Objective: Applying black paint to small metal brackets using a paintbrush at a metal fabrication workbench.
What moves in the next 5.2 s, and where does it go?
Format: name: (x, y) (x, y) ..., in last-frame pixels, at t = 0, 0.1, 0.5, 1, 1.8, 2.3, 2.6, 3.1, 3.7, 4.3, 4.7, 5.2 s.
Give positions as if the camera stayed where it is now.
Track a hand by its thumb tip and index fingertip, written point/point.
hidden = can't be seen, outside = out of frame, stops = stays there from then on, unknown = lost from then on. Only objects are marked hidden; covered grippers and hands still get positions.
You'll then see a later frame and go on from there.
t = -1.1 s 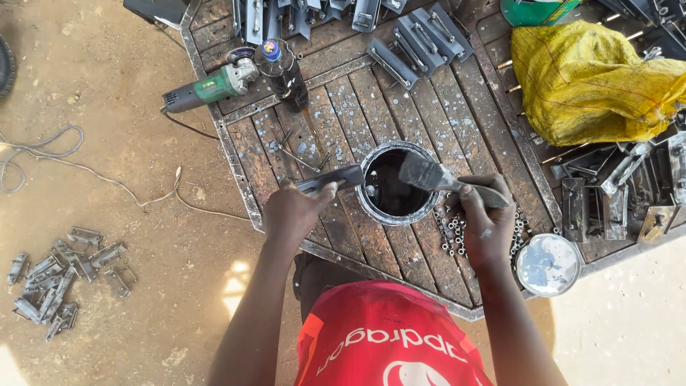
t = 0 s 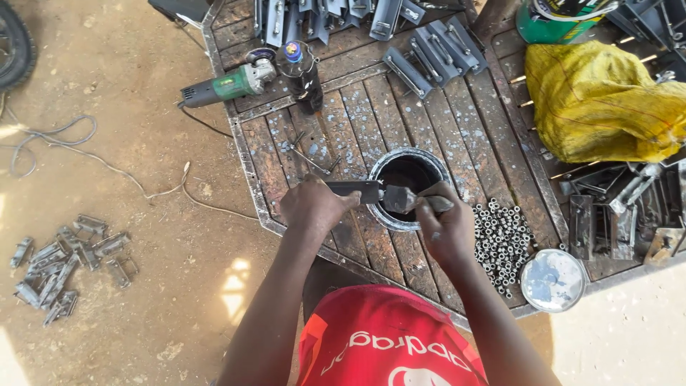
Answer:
paint-stained paintbrush: (414, 202) (406, 201) (403, 200) (449, 183) (428, 148) (429, 156) (418, 155) (431, 158) (426, 162) (426, 167) (441, 185) (405, 206)
dark metal bracket: (352, 192) (350, 191) (351, 190) (337, 173) (340, 184) (337, 177) (342, 181) (337, 175) (357, 178) (355, 182) (345, 175) (349, 183)
left hand: (360, 191)/(315, 193) (361, 192)/(315, 195) (366, 195)/(319, 198) (312, 181)/(307, 199) (318, 186)/(338, 206) (308, 182)/(330, 201) (312, 187)/(334, 200) (320, 177)/(332, 199) (333, 181)/(319, 198) (339, 189)/(320, 199) (343, 183)/(313, 189) (350, 189)/(308, 203)
right hand: (423, 203)/(418, 199) (419, 205)/(412, 201) (414, 206)/(409, 202) (462, 183)/(455, 179) (438, 135)/(431, 140) (439, 144)/(430, 149) (434, 145)/(425, 146) (448, 153)/(435, 151) (434, 167)/(427, 159) (439, 166)/(431, 162) (455, 177)/(446, 181) (409, 211)/(406, 206)

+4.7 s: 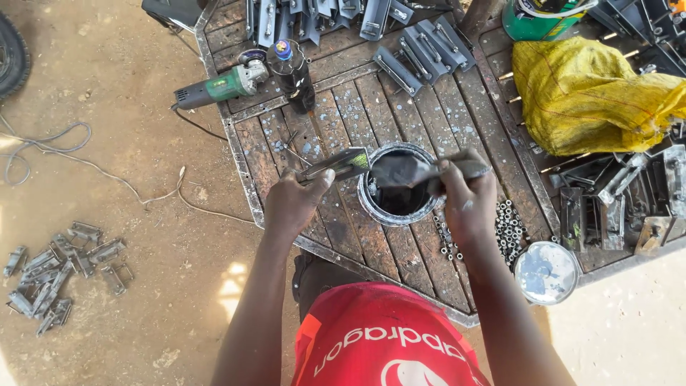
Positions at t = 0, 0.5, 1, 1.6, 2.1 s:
paint-stained paintbrush: (429, 172) (394, 193) (402, 187) (415, 176) (407, 173)
dark metal bracket: (337, 167) (341, 176) (334, 179) (313, 187) (273, 212)
left hand: (334, 175)/(305, 183) (341, 181)/(301, 197) (336, 184)/(297, 198) (302, 190)/(295, 220) (256, 222)/(275, 241)
right hand: (443, 164)/(434, 169) (399, 201)/(396, 195) (409, 192)/(401, 184) (400, 232)/(405, 194) (307, 188)/(306, 179)

